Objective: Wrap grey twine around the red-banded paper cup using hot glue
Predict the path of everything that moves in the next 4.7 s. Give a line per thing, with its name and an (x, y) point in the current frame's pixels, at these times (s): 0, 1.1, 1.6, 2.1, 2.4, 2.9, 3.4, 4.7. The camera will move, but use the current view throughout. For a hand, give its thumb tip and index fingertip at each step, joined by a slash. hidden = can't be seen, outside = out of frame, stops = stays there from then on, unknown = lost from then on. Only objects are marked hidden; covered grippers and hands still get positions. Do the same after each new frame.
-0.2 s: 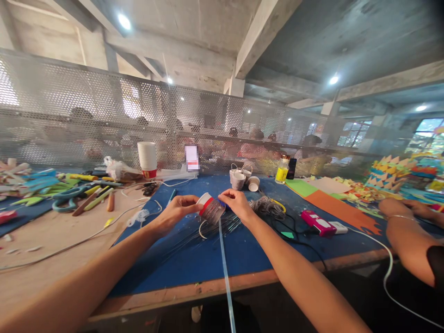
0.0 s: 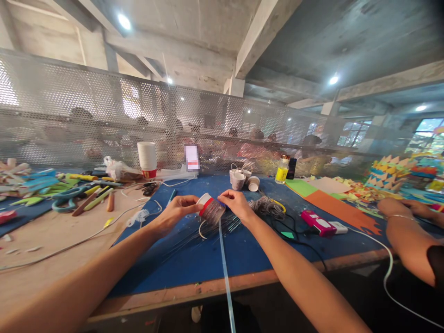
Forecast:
red-banded paper cup wrapped in twine: (210, 209) (210, 210) (210, 204) (206, 198) (205, 197) (203, 198) (194, 188) (195, 189)
blue hot glue gun: (223, 204) (223, 204) (223, 204) (223, 204) (223, 204) (223, 204) (223, 204) (225, 186)
grey twine strand: (226, 208) (226, 211) (226, 211) (216, 211) (215, 212) (215, 206) (193, 209) (192, 211)
left hand: (203, 206)/(205, 210) (204, 205)/(206, 208) (202, 203)/(205, 206) (199, 198)/(203, 197) (199, 198)/(200, 201) (199, 200)/(201, 201) (191, 192)/(192, 191) (191, 193)/(193, 191)
right hand: (218, 197)/(219, 199) (216, 201)/(217, 203) (217, 195)/(216, 201) (214, 197)/(215, 195) (210, 204)/(214, 192) (221, 198)/(218, 193) (219, 197)/(217, 200) (221, 192)/(222, 193)

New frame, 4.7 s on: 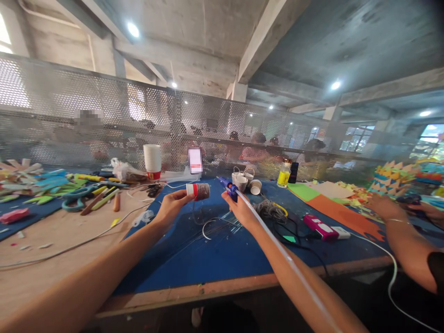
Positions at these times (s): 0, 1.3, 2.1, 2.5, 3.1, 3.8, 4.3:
blue hot glue gun: (230, 189) (219, 198) (219, 197) (218, 197) (218, 199) stops
right hand: (224, 195)/(225, 195) (213, 205)/(220, 206) (213, 206)/(220, 207) (213, 206)/(220, 207) (213, 207)/(219, 208) (211, 209)/(220, 210) (210, 210)/(220, 212)

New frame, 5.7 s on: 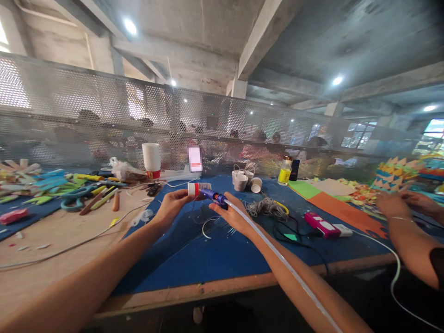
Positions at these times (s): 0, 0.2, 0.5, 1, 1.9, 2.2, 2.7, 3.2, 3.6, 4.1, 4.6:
blue hot glue gun: (217, 198) (217, 198) (217, 199) (215, 200) (221, 193) stops
right hand: (212, 205)/(221, 207) (212, 206)/(220, 209) (211, 207)/(221, 209) (210, 209)/(221, 209) (216, 201)/(218, 200) stops

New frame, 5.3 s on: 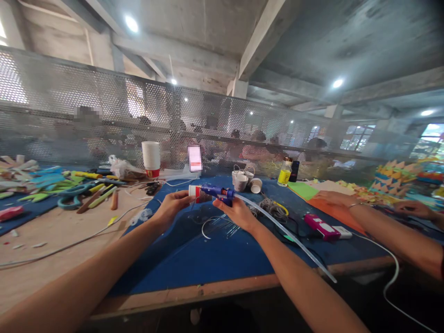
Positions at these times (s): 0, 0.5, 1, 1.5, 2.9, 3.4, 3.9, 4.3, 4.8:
right hand: (216, 203)/(217, 202) (216, 204)/(219, 202) (214, 205)/(219, 202) (215, 204)/(219, 202) (214, 206)/(218, 203) (213, 207)/(217, 203) (214, 206)/(217, 203) (214, 205)/(218, 203) (222, 199)/(226, 198)

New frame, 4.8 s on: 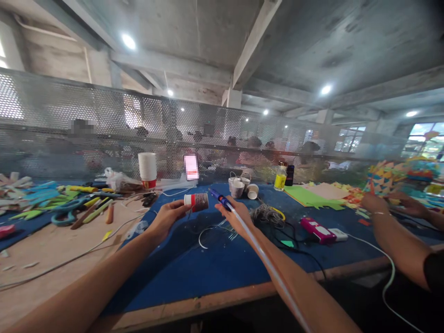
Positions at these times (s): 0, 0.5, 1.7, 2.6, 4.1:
red-banded paper cup wrapped in twine: (196, 202) (196, 201) (200, 201) (208, 215) (209, 216)
blue hot glue gun: (223, 201) (225, 210) (223, 219) stops
grey twine strand: (194, 224) (194, 223) (205, 210) (214, 209) (216, 209)
left hand: (193, 205)/(195, 202) (192, 205)/(194, 201) (198, 207)/(200, 202) (205, 219)/(209, 215) (204, 219)/(207, 218)
right hand: (219, 206)/(222, 205) (229, 217)/(231, 209) (204, 217)/(203, 215) (213, 206)/(213, 207) (215, 204)/(216, 206)

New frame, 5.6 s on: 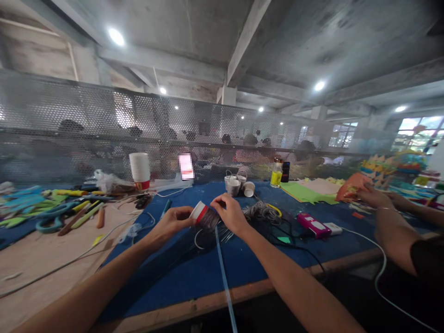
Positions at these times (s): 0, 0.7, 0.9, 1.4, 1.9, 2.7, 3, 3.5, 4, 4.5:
red-banded paper cup wrapped in twine: (205, 216) (204, 215) (204, 215) (204, 217) (203, 211) (199, 209) (202, 214) (198, 213) (200, 217) (194, 207)
left hand: (200, 220)/(201, 220) (200, 220)/(202, 220) (199, 220)/(201, 219) (200, 220)/(202, 220) (197, 214)/(200, 212) (193, 209)/(195, 209) (194, 213)/(196, 214) (193, 212)/(195, 214) (193, 215)/(194, 218) (190, 208)/(193, 207)

